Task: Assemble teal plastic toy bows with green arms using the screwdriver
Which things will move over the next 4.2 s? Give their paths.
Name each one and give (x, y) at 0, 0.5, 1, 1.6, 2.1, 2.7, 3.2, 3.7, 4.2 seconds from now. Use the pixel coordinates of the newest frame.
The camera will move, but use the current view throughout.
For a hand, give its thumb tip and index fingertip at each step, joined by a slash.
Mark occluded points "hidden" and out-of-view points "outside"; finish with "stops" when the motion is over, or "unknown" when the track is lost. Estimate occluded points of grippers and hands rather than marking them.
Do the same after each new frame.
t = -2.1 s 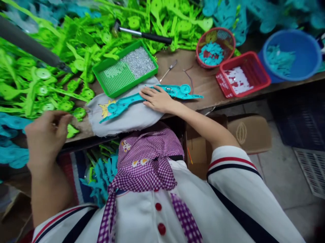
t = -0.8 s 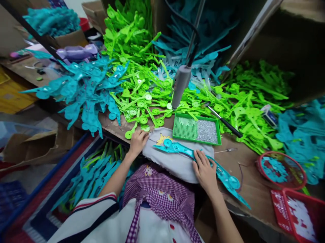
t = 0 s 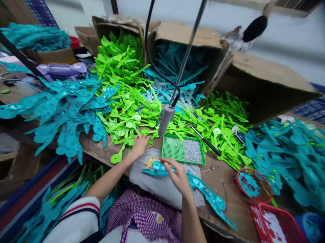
green plastic bow arm: (148, 132) (149, 131) (143, 145) (146, 147) (146, 149) (156, 158) (162, 166) (152, 159) (151, 156)
left hand: (151, 145)/(152, 137) (156, 145)/(156, 135) (146, 155)/(140, 144) (150, 159)/(143, 148) (149, 164)/(143, 153) (156, 177)/(151, 164) (147, 163)/(151, 163) (148, 167)/(150, 168) (151, 184)/(151, 186)
right hand: (163, 164)/(157, 159) (163, 172)/(158, 169) (160, 174)/(154, 172) unknown

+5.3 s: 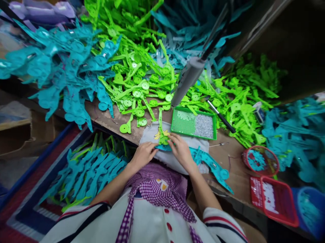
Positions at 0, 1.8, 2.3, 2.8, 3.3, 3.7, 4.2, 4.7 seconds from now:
green plastic bow arm: (161, 130) (161, 141) stops
right hand: (167, 141)/(164, 136) outside/(176, 206) (189, 160)/(187, 159) (186, 154)/(185, 152) (186, 153)/(185, 151) (189, 146)/(186, 144) (175, 152)/(175, 146) (177, 152)/(181, 143)

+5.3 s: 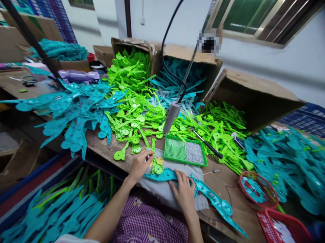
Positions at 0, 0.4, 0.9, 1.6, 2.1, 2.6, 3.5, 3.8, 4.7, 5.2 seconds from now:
left hand: (153, 156)/(155, 155) (153, 157)/(155, 155) (149, 157)/(151, 155) (149, 157)/(149, 158) (148, 155)/(148, 156) (148, 155)/(147, 156) (144, 163)/(144, 161) (145, 162)/(145, 161) (148, 158)/(144, 160) (159, 151)/(155, 154)
right hand: (171, 180)/(174, 170) (171, 180)/(174, 171) (172, 180)/(174, 170) (174, 182)/(175, 173) (175, 184)/(177, 173) (178, 155)/(178, 144) (172, 176)/(170, 170) stops

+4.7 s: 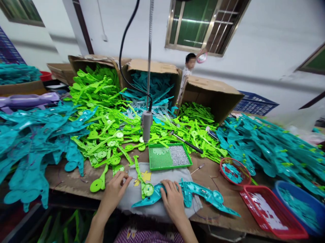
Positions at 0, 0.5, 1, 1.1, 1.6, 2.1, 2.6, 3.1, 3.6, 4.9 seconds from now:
green plastic bow arm: (141, 180) (141, 180) (141, 180) (141, 180) (141, 180) (141, 180) (141, 180) (141, 180) (141, 180) (148, 191)
left hand: (131, 178)/(129, 181) (141, 167)/(139, 172) (130, 181)/(127, 186) (129, 183)/(126, 187) (127, 191)/(125, 194) (144, 162)/(141, 166) (130, 196)/(127, 193) (149, 202)/(151, 203) (148, 202)/(147, 213) (150, 199)/(154, 193)

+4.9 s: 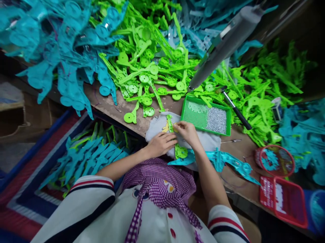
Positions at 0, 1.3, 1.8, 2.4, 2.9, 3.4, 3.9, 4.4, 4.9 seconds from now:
green plastic bow arm: (175, 140) (176, 144) (174, 143) (175, 145) (169, 131) (169, 131) (173, 142) stops
left hand: (174, 145)/(177, 142) (168, 127)/(169, 126) stops
right hand: (174, 125)/(174, 128) (169, 126)/(171, 130) (169, 126)/(171, 130) (175, 129)/(175, 131) (167, 136)/(167, 137) (166, 137)/(166, 137) (175, 138)/(174, 138) (177, 141)/(176, 143) (173, 141)/(178, 144)

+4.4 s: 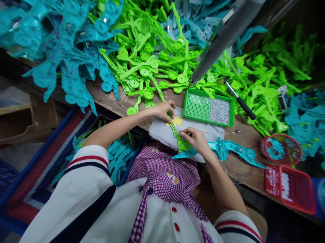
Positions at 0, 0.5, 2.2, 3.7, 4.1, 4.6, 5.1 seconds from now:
green plastic bow arm: (177, 135) (176, 134) (174, 133) (173, 123) (178, 134) (176, 134) (180, 138)
left hand: (171, 122)/(172, 119) (170, 122)/(171, 118) (176, 122)/(169, 116) (171, 126)/(172, 120) (172, 126)/(172, 121) (174, 126)/(175, 122) (179, 133)/(180, 134)
right hand: (180, 134)/(179, 135) (176, 134)/(181, 137) (219, 196)/(216, 193) (175, 125)/(174, 126) (181, 130)/(180, 133) (179, 133)/(179, 137) (182, 144)/(179, 143)

